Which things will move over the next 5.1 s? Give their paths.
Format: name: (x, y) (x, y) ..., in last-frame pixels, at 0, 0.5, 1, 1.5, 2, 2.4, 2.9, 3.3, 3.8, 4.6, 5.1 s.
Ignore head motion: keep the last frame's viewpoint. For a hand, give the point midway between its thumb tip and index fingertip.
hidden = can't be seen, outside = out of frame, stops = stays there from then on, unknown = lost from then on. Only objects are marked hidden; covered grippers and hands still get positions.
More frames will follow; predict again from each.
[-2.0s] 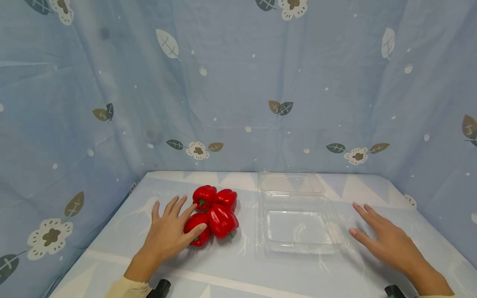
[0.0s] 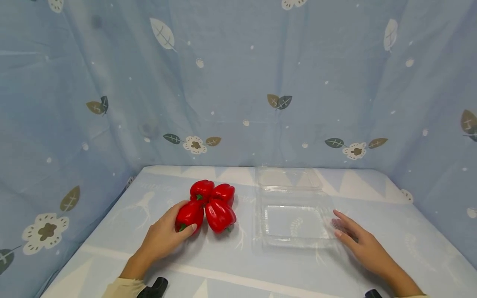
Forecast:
red bell pepper: (190, 217) (188, 209) (186, 206) (182, 199) (195, 184) (210, 185) (230, 186) (246, 185) (253, 184) (267, 185) (271, 185)
left hand: (190, 214) (185, 208) (182, 204) (175, 197) (188, 181) (206, 182) (228, 186) (246, 185) (251, 185) (268, 182) (274, 183)

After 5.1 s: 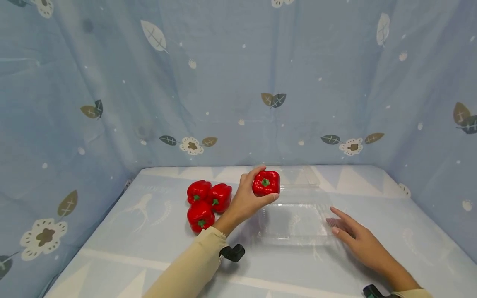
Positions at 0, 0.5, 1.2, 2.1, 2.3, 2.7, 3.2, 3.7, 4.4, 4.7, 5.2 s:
red bell pepper: (266, 184) (272, 186) (278, 191) (285, 193) (290, 199) (295, 198) (297, 196) (302, 201) (305, 204) stops
left hand: (269, 182) (274, 182) (280, 183) (286, 186) (290, 191) (296, 192) (298, 193) (304, 198) (310, 201) (308, 202) (305, 200)

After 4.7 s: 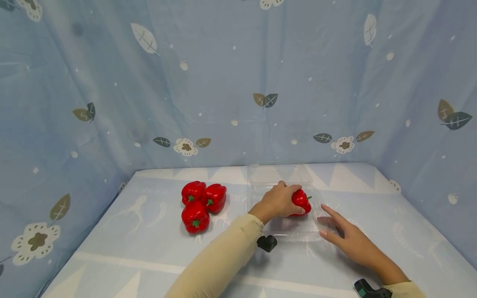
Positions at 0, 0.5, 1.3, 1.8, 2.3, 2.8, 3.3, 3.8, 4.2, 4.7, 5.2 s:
left hand: (301, 200) (298, 197) (299, 199) (298, 198) (297, 198) (292, 199) (284, 202) (262, 206) (237, 207) (213, 210) (209, 213)

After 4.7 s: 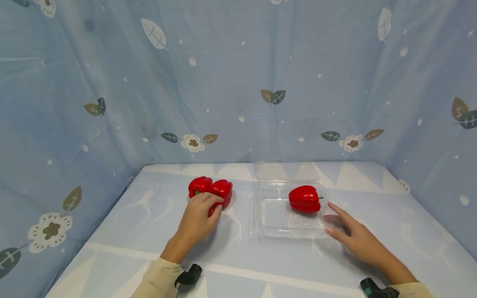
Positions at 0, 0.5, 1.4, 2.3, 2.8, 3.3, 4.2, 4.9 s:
red bell pepper: (201, 212) (201, 212) (204, 209) (206, 211) (205, 210) (209, 211) (215, 212) (217, 205)
left hand: (220, 206) (216, 208) (215, 211) (212, 212) (210, 211) (213, 209) (221, 210) (220, 199)

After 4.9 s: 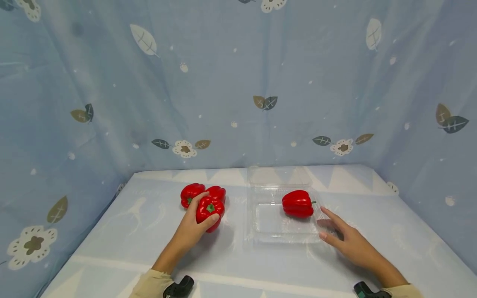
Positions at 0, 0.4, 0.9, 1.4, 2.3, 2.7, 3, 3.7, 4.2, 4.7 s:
red bell pepper: (210, 212) (218, 212) (228, 208) (238, 202) (250, 190) (256, 187) (259, 190) (266, 191) (268, 192) (269, 195)
left hand: (213, 206) (217, 205) (226, 202) (236, 196) (248, 181) (253, 180) (258, 182) (268, 186) (270, 187) (272, 192)

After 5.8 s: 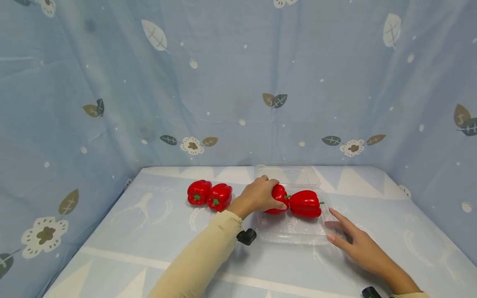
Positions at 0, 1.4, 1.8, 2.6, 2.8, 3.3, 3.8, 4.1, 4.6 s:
left hand: (280, 197) (280, 200) (280, 201) (279, 201) (279, 201) (277, 199) (257, 194) (239, 191) (200, 182)

